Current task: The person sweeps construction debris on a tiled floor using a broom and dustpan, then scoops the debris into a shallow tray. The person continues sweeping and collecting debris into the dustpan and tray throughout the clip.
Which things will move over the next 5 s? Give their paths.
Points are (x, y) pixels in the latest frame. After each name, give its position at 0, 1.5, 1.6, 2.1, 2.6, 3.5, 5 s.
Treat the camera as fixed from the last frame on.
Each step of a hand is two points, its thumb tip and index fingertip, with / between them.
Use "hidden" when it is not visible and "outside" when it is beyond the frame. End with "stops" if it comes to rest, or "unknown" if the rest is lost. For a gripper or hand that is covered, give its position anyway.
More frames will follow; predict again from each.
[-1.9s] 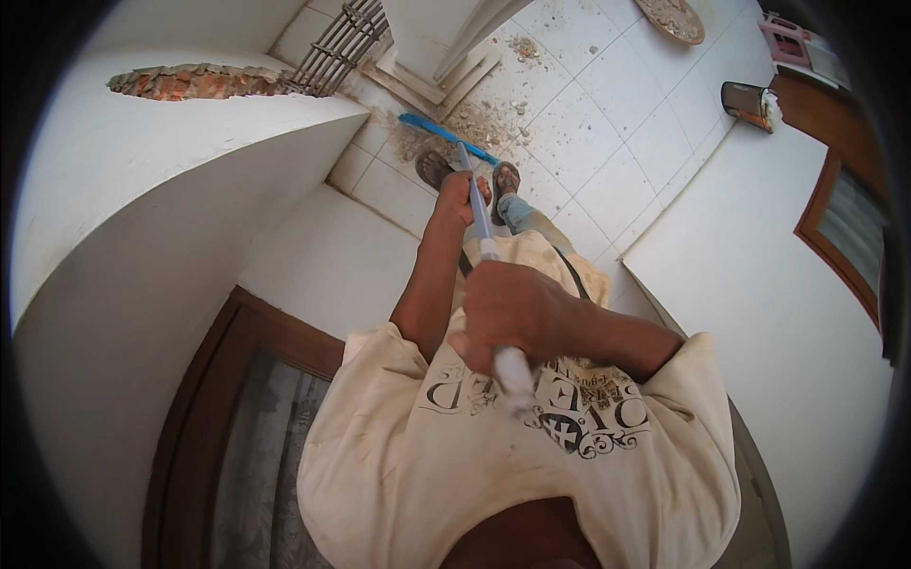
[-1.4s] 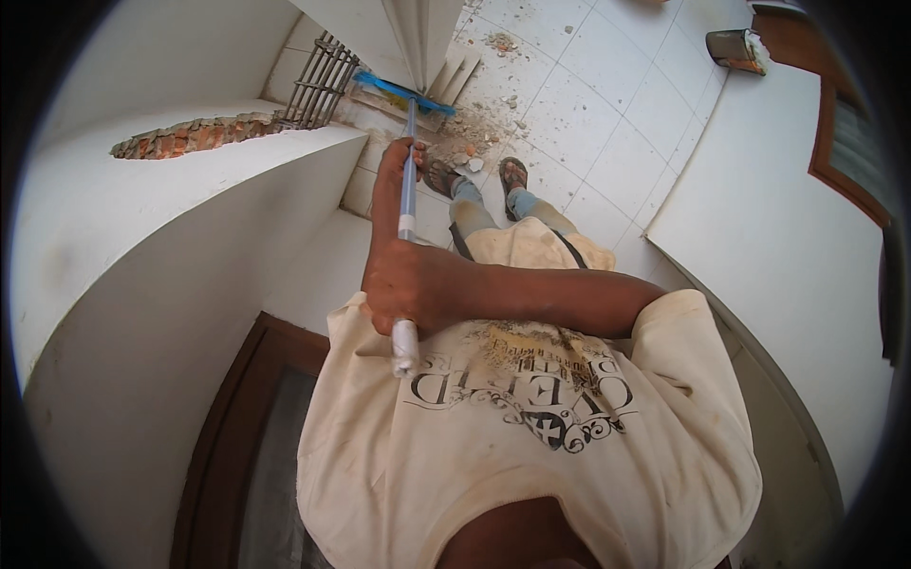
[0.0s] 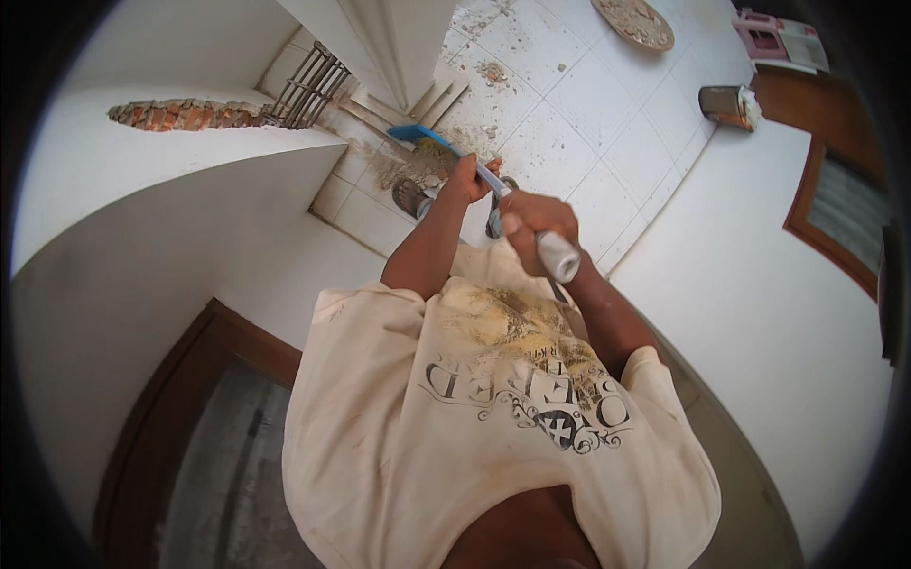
blue and yellow broom: (484, 172) (500, 211) (506, 212) (495, 269) (538, 163) (651, 140) (690, 171)
left hand: (474, 152)/(492, 160) (522, 209)/(517, 208) (527, 208)/(523, 208) (464, 256)/(466, 256) (522, 167)/(524, 167) (637, 114)/(640, 115) (665, 146)/(663, 139)
right hand: (505, 219)/(521, 231) (600, 262)/(595, 275) (619, 266)/(610, 280) (563, 297)/(565, 293) (623, 162)/(627, 166) (773, 109)/(771, 111) (769, 119)/(763, 111)

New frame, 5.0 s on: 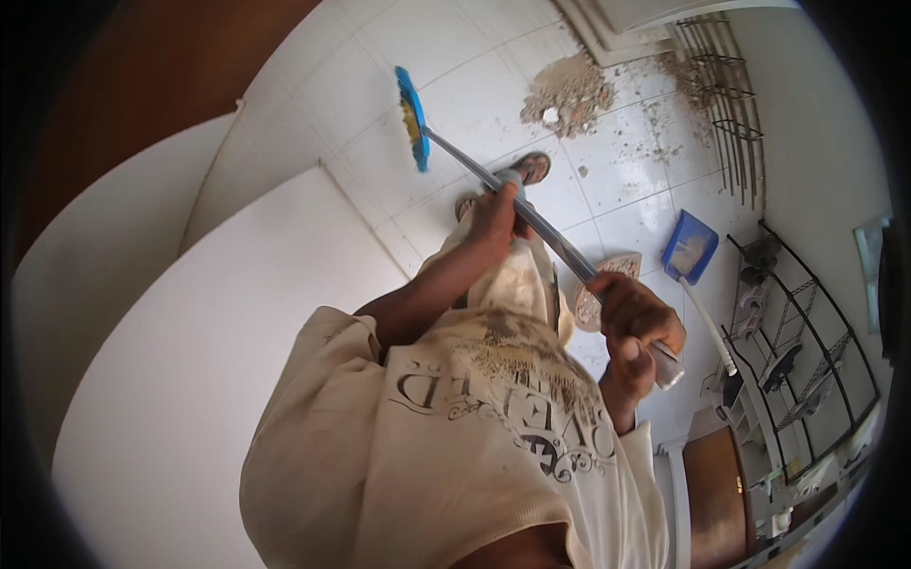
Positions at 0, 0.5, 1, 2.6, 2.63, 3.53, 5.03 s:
blue and yellow broom: (487, 178) (368, 220) (327, 224) (465, 312) (471, 305) (458, 377) (566, 447)
left hand: (512, 184)/(518, 191) (394, 211)/(393, 207) (356, 197)/(362, 199) (468, 282)/(471, 279) (482, 276)/(482, 271) (483, 343)/(486, 343) (533, 327)/(538, 319)
right hand: (625, 337)/(627, 335) (379, 280)/(380, 281) (347, 270)/(355, 275) (500, 364)/(502, 364) (509, 356)/(512, 357) (496, 447)/(498, 443) (646, 516)/(650, 504)

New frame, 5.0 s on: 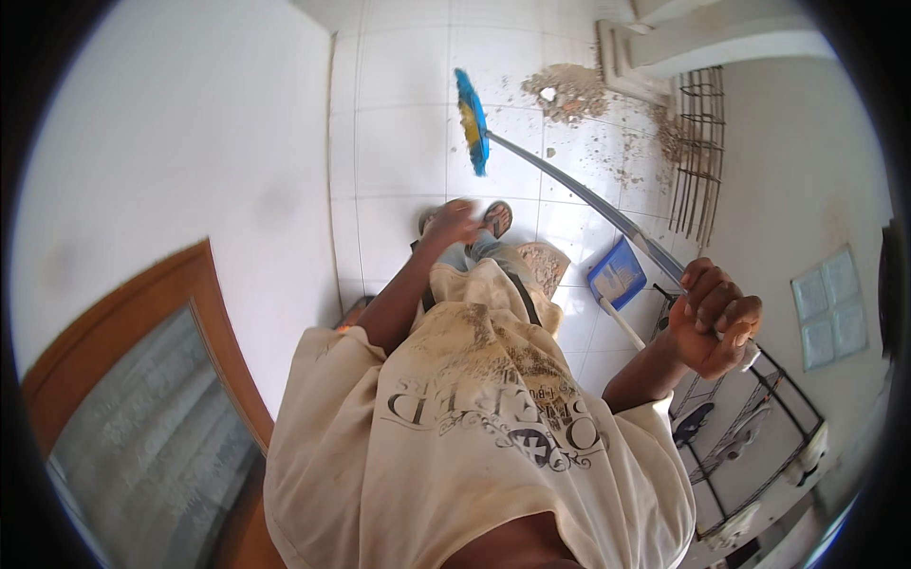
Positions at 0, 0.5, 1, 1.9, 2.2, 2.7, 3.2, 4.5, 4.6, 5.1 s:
blue and yellow broom: (576, 188) (739, 278) (754, 266) (580, 127) (674, 143) (556, 58) (637, 99) (615, 2) (623, 10) (630, 19)
left hand: (475, 201)/(478, 208) (388, 234)/(393, 240) (511, 148)/(507, 151) (577, 154)/(572, 151) (669, 173)/(667, 178) (521, 72)/(526, 81) (616, 128)/(615, 135) (588, 18)/(586, 18) (587, 31)/(584, 31) (590, 45)/(583, 46)
right hand: (737, 332)/(724, 329) (768, 452)/(768, 441) (785, 447)/(773, 432) (651, 156)/(641, 161) (768, 199)/(758, 205) (634, 70)/(630, 76) (704, 119)/(692, 123) (627, 12)/(623, 15) (640, 26)/(635, 27) (667, 43)/(647, 39)

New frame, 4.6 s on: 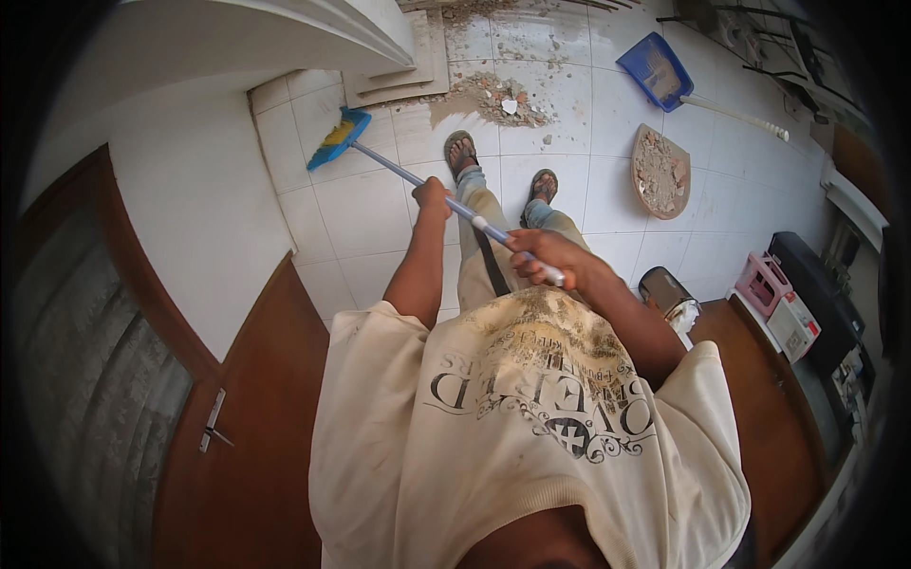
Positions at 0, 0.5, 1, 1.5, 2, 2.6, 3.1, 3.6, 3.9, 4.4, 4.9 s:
blue and yellow broom: (410, 176) (465, 212) (519, 206) (604, 181) (640, 55) outside outside outside outside outside outside
left hand: (436, 182)/(436, 184) (499, 222)/(499, 226) (532, 214)/(534, 213) (612, 204)/(609, 206) (714, 146)/(708, 155) outside (661, 190)/(668, 190) (629, 150)/(637, 152) (633, 105)/(639, 108) (636, 124)/(642, 126) (649, 115)/(654, 116)
right hand: (511, 243)/(509, 242) (606, 322)/(588, 313) (595, 312)/(587, 299) (656, 341)/(652, 333) (736, 254)/(739, 248) outside outside outside outside outside outside

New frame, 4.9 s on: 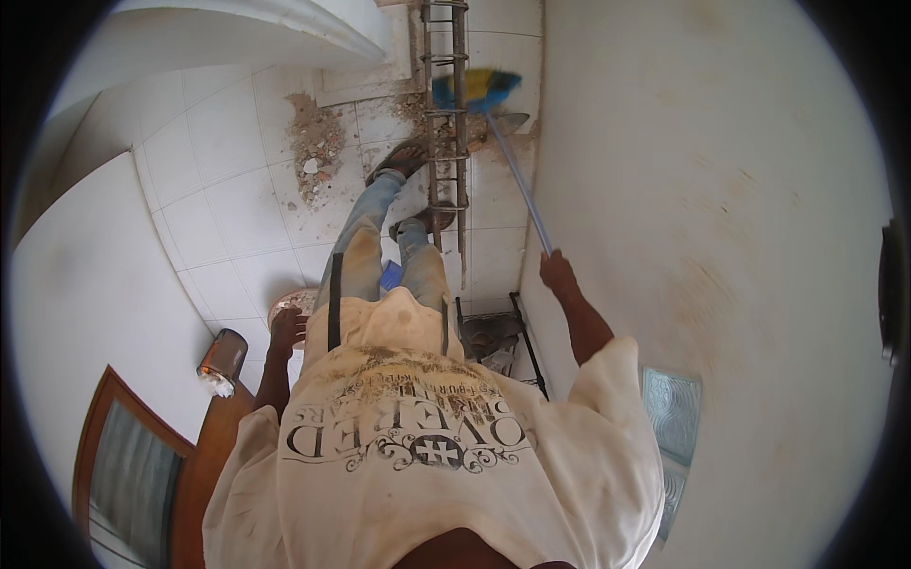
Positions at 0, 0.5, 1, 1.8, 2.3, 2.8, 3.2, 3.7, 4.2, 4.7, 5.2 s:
blue and yellow broom: (514, 171) (526, 259) (503, 202) (533, 125) (506, 218) (518, 218) (502, 263) (511, 231) (484, 295) (474, 320) (477, 337)
pointed trowel with wooden handle: (504, 125) (504, 125) (504, 125) (529, 228) (491, 289) (418, 281) (376, 264) (365, 268) (327, 259) (265, 205) (320, 236)
left hand: (294, 308)/(300, 312) (300, 285)/(301, 293) (483, 203)/(485, 196) (498, 247)/(493, 241) (427, 303)/(418, 283) (377, 288)/(368, 266) (351, 278)/(338, 260) (338, 280)/(327, 266) (302, 272)/(296, 264) (247, 229)/(239, 221) (302, 254)/(295, 246)
right hand: (543, 254)/(552, 259) (531, 361)/(536, 365) (505, 315)/(506, 324) (538, 207)/(540, 218) (493, 309)/(482, 324) (495, 305)/(487, 313) (478, 320)/(474, 328) (471, 298)/(463, 297) (447, 337)/(433, 341) (434, 347)/(415, 354) (436, 365)/(417, 368)

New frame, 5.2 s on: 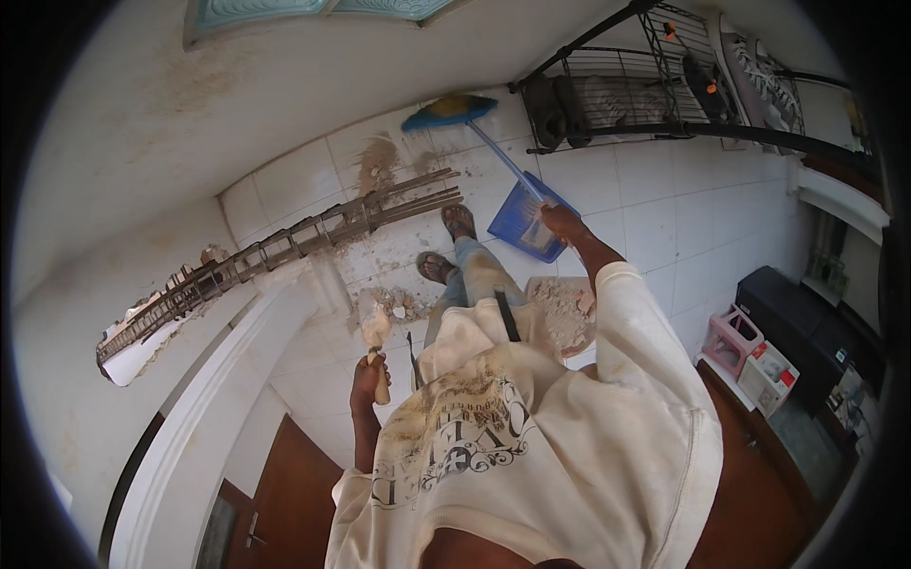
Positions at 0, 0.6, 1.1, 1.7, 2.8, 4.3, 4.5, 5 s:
blue and yellow broom: (504, 158) (537, 220) (505, 167) (347, 183) (535, 239) (526, 294) (553, 274) (476, 211)
pointed trowel with wooden handle: (376, 339) (388, 344) (380, 333) (434, 391) (410, 391) (443, 402) (446, 392) (426, 396)
left hand: (383, 357)/(381, 360) (398, 359)/(396, 364) (393, 349)/(391, 352) (450, 403)/(451, 407) (422, 406)/(419, 408) (451, 418)/(447, 419) (455, 408)/(451, 408) (437, 414)/(435, 418)
right hand: (545, 207)/(553, 230) (574, 274)/(576, 297) (563, 211)/(574, 234) (394, 185)/(410, 185) (585, 308)/(596, 314) (558, 360)/(564, 365) (583, 354)/(590, 359) (502, 272)/(506, 277)

